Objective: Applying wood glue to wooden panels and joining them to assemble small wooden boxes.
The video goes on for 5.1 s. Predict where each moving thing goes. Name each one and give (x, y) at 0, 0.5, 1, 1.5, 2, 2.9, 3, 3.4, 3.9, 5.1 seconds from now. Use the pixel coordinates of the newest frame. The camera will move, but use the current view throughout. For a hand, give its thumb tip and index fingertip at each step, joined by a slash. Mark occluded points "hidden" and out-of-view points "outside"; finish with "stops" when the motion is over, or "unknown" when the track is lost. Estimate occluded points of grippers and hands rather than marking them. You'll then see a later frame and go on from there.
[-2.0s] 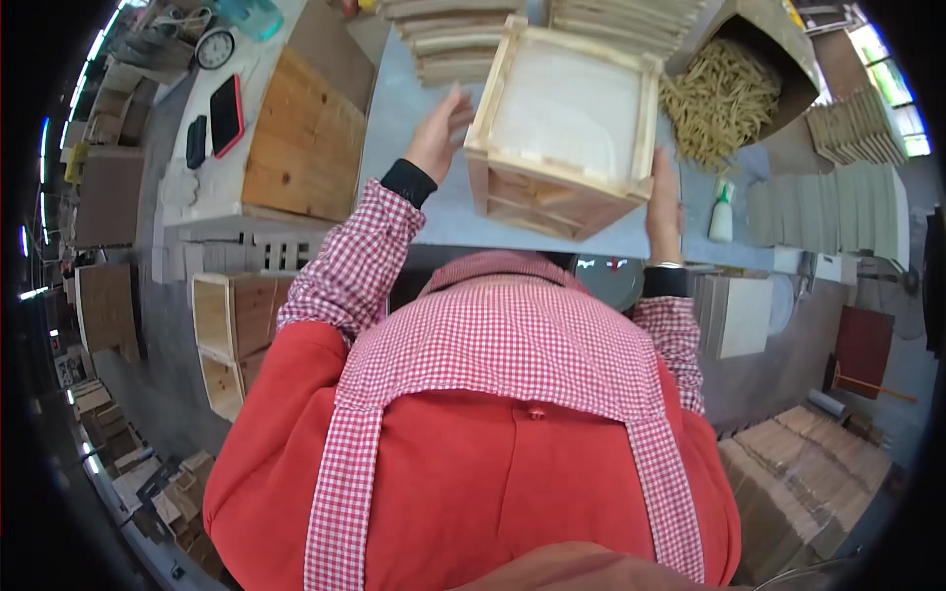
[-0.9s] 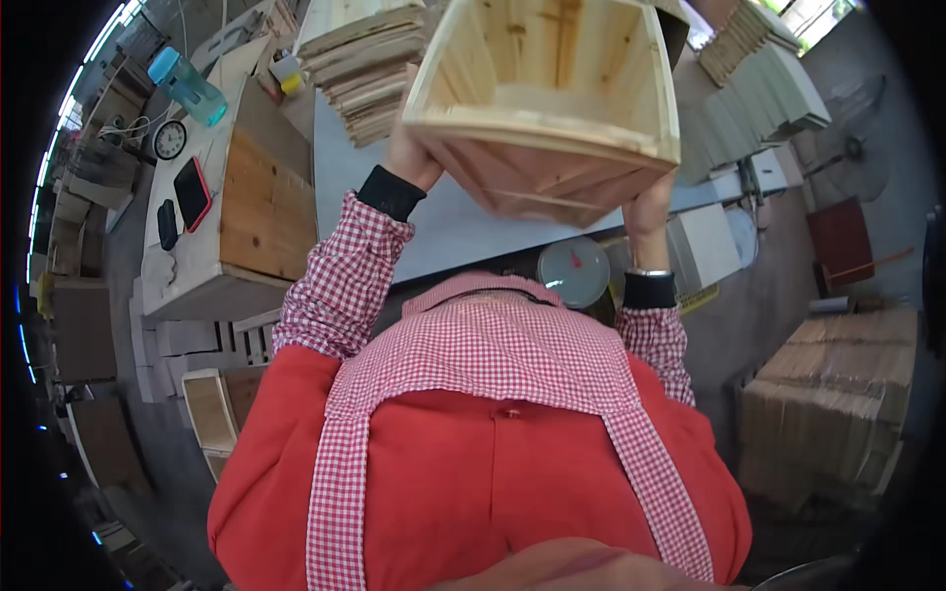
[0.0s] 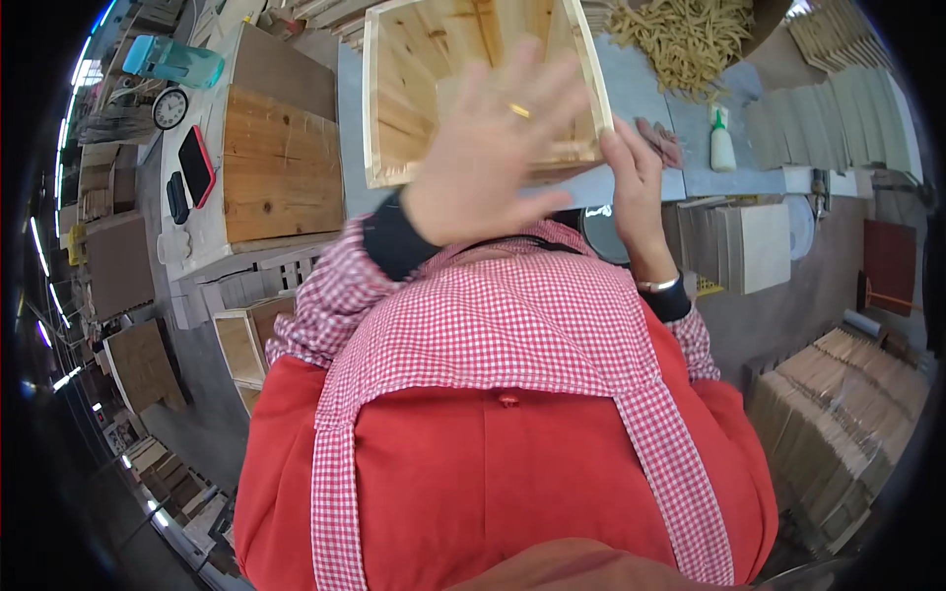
small open wooden box: (476, 81) (484, 35) (464, 63) (486, 95) (476, 110) (459, 129) (464, 125) (532, 71) (319, 479) (300, 437)
left hand: (551, 184)/(579, 92) (595, 207)/(621, 108) (600, 188)/(614, 111) (381, 8)/(385, 12) (360, 78)/(390, 78) (419, 67)/(424, 65) (423, 60)/(426, 58) (474, 42)/(464, 29) (359, 384)/(334, 360) (359, 400)/(364, 395)
right hand: (608, 136)/(594, 109) (605, 144)/(601, 107) outside outside outside (429, 167)/(390, 160) (445, 163)/(408, 150) (579, 13)/outside (341, 194)/(322, 163) (408, 239)/(411, 212)

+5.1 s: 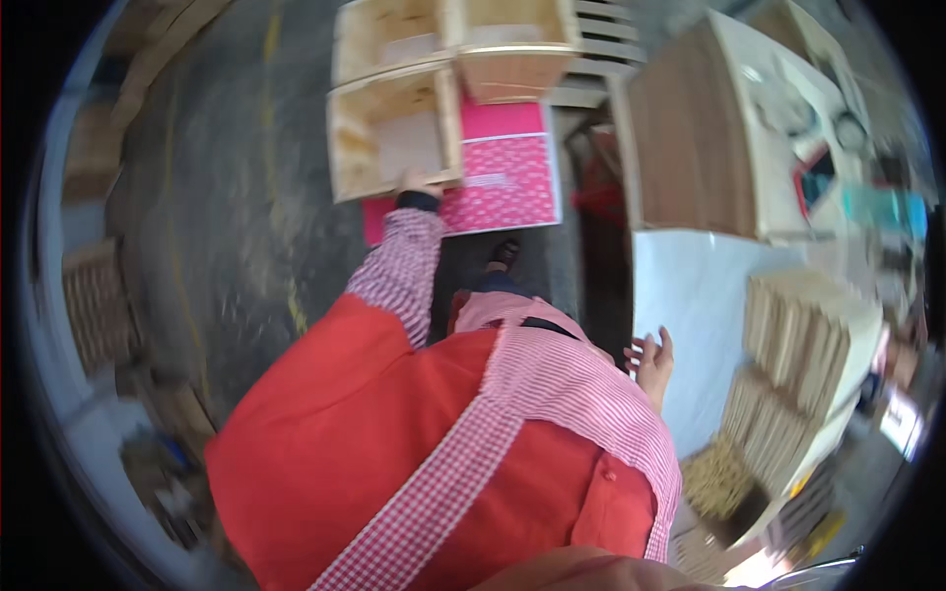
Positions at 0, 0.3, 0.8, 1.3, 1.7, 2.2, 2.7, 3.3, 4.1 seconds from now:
small open wooden box: (396, 133) (413, 159) stops
grooved wooden panel with a ring-shaped knot: hidden hidden hidden (782, 461) (751, 478) (716, 437) (644, 379) (634, 362) (635, 354)
grooved wooden panel: (813, 447) (813, 447) (813, 447) (807, 465) (763, 491) (714, 462) (632, 405) (636, 414) (636, 414)
left hand: (410, 169)/(412, 170) (455, 183)/(455, 179) (781, 421)/(790, 408) (794, 447)/(803, 431) (728, 485)/(748, 504) (665, 440)/(682, 427) (625, 375)/(626, 366) (602, 353)/(603, 338) (601, 345)/(601, 333)
right hand: (650, 336)/(662, 327) (671, 391)/(675, 391) (765, 496)/(763, 491) (769, 492)/(758, 488) (710, 523)/(702, 517) (659, 505)/(664, 498) (689, 411)/(698, 413) (677, 384)/(689, 388) (641, 497)/(633, 509)

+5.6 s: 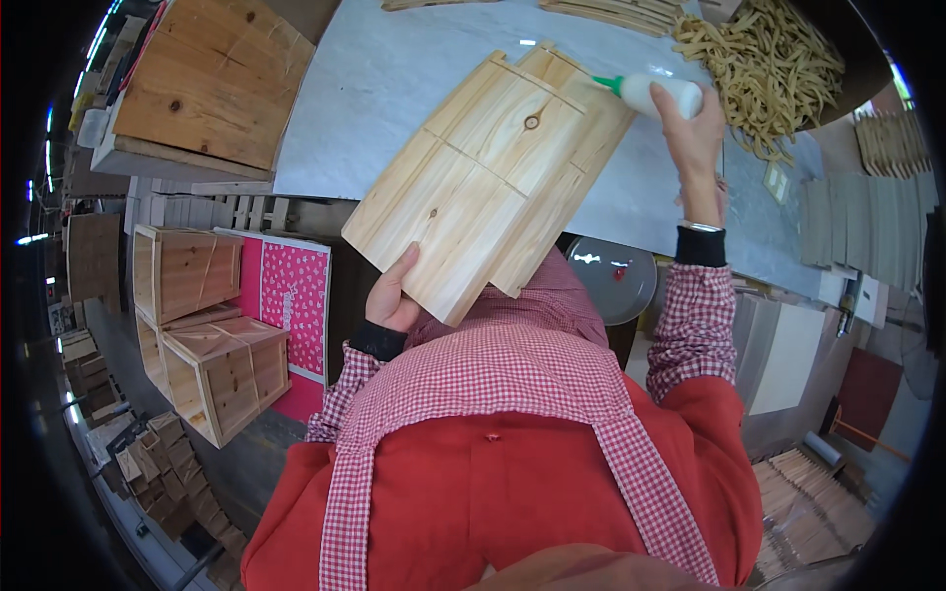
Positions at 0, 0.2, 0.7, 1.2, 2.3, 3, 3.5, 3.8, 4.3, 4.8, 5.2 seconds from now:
grooved wooden panel with a ring-shaped knot: (466, 185) (461, 188) (449, 197) (438, 205) (447, 209) (477, 194) (460, 193) (449, 193) (391, 166) (347, 147) (359, 147)
white glue bottle with green nozzle: (658, 95) (582, 71) (589, 88) (559, 125) (594, 224) (659, 144) (623, 187) (569, 240) (538, 258) (595, 224) (627, 175)
right hand: (655, 88)/(685, 85) (578, 68)/(614, 60) (586, 89)/(617, 70) (561, 119)/(598, 109) (595, 222)/(628, 201) (675, 140)/(678, 147) (640, 179)/(646, 179) (583, 233)/(597, 221) (548, 253)/(570, 230) (626, 225)/(628, 206) (649, 177)/(651, 177)

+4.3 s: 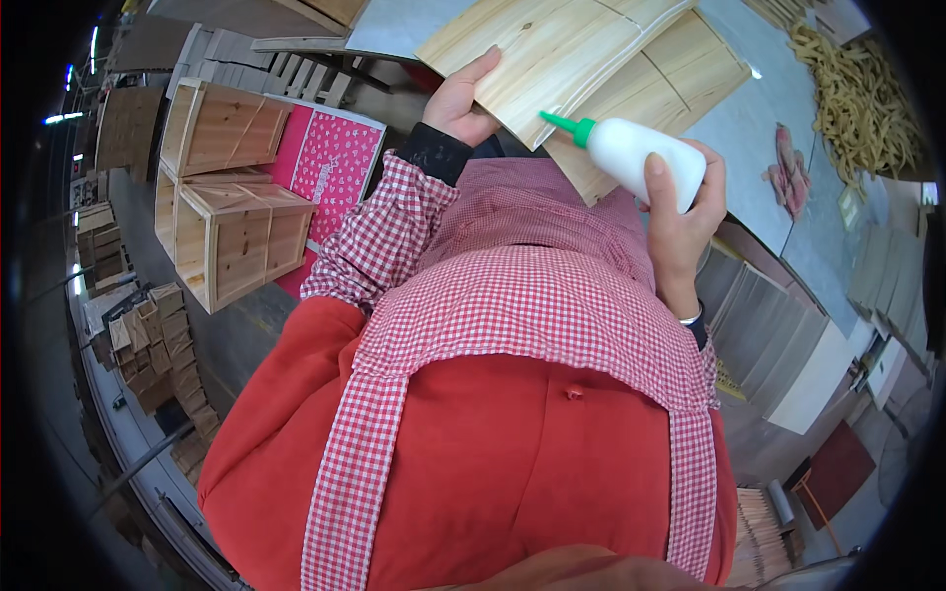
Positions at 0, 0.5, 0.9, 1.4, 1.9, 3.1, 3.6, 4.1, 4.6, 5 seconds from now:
grooved wooden panel with a ring-shaped knot: (512, 14) outside outside stops
grooved wooden panel: (658, 92) (658, 92) (658, 92) (630, 75) (637, 83) (644, 69) (622, 57) (619, 37) hidden hidden
white glue bottle with green nozzle: (640, 160) (706, 146) (734, 122) (670, 44) (749, 156) (775, 145) (711, 198) (759, 206) (870, 318) (861, 270)
right hand: (653, 157)/(675, 147) (738, 157)/(735, 147) (757, 131)/(753, 136) (671, 39)/(703, 41) (751, 151)/(777, 155) (796, 142)/(792, 151) (732, 191)/(741, 186) (786, 230)/(788, 211) (871, 369)/(866, 323) (873, 317)/(862, 277)

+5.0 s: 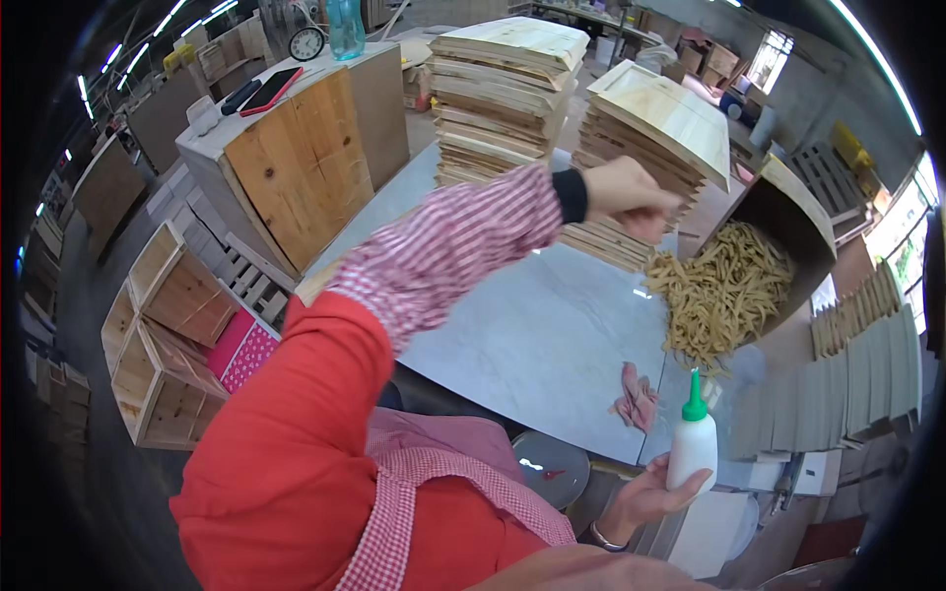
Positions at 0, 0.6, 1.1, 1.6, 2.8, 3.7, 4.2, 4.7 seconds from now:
white glue bottle with green nozzle: (693, 448) (667, 411) (672, 410) (693, 441) (579, 305) (600, 329) (553, 364) (535, 373)
grooved wooden panel with dark knots: (513, 38) (521, 41) (505, 47) (371, 157) (482, 379) (478, 384) stops
wooden panel with cross brace: hidden hidden (488, 69) (354, 258) (488, 455) (474, 462) (466, 466) (489, 453)
left hand: (677, 194)/(672, 213) (559, 73)/(527, 52) (458, 30)/(461, 49) (335, 193)/(347, 173) (416, 425)/(421, 414) unknown
right hand: (714, 474)/(699, 451) (690, 433)/(667, 402) (696, 435)/(669, 404) (711, 468)/(697, 423) (593, 298)/(601, 300) (599, 325)/(622, 315) (560, 358)/(579, 355) (533, 370)/(559, 359)

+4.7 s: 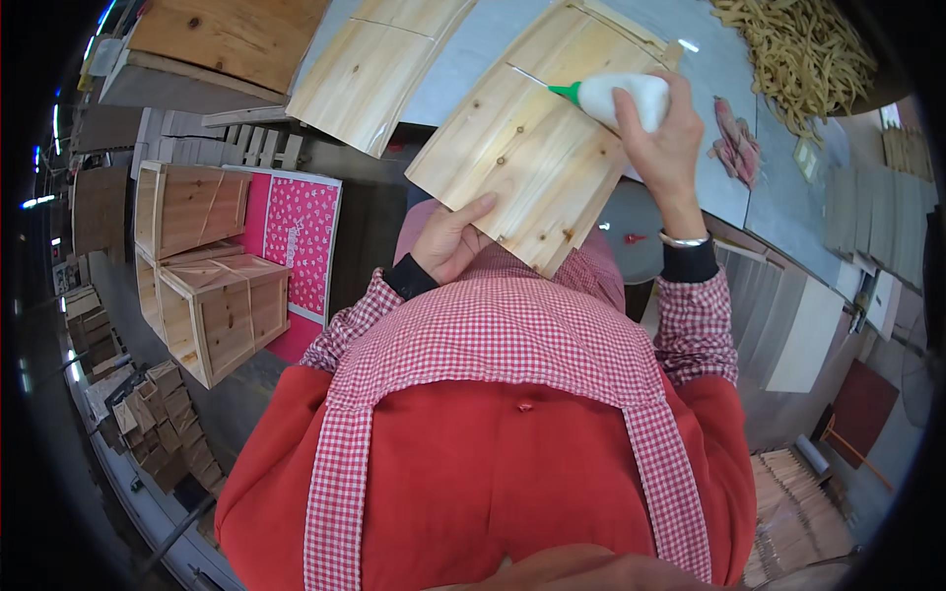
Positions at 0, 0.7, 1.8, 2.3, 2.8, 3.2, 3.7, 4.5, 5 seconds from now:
white glue bottle with green nozzle: (621, 100) (721, 175) (736, 114) (685, 177) (662, 175) (768, 168) (757, 169) (737, 97) (637, 17)
grooved wooden panel with dark knots: (539, 130) (534, 127) (540, 101) (535, 68) (496, 35) hidden hidden hidden hidden
wooden panel with cross brace: (605, 213) (657, 173) (657, 173) (657, 173) (657, 173) (657, 173) (657, 173) (576, 108) (572, 106)
right hand: (619, 95)/(649, 80) (744, 173)/(743, 169) (759, 112)/(751, 117) (713, 169)/(711, 163) (679, 176)/(685, 155) (810, 201)/(788, 146) (792, 194)/(764, 167) (763, 108)/(758, 106) (638, 10)/(669, 8)

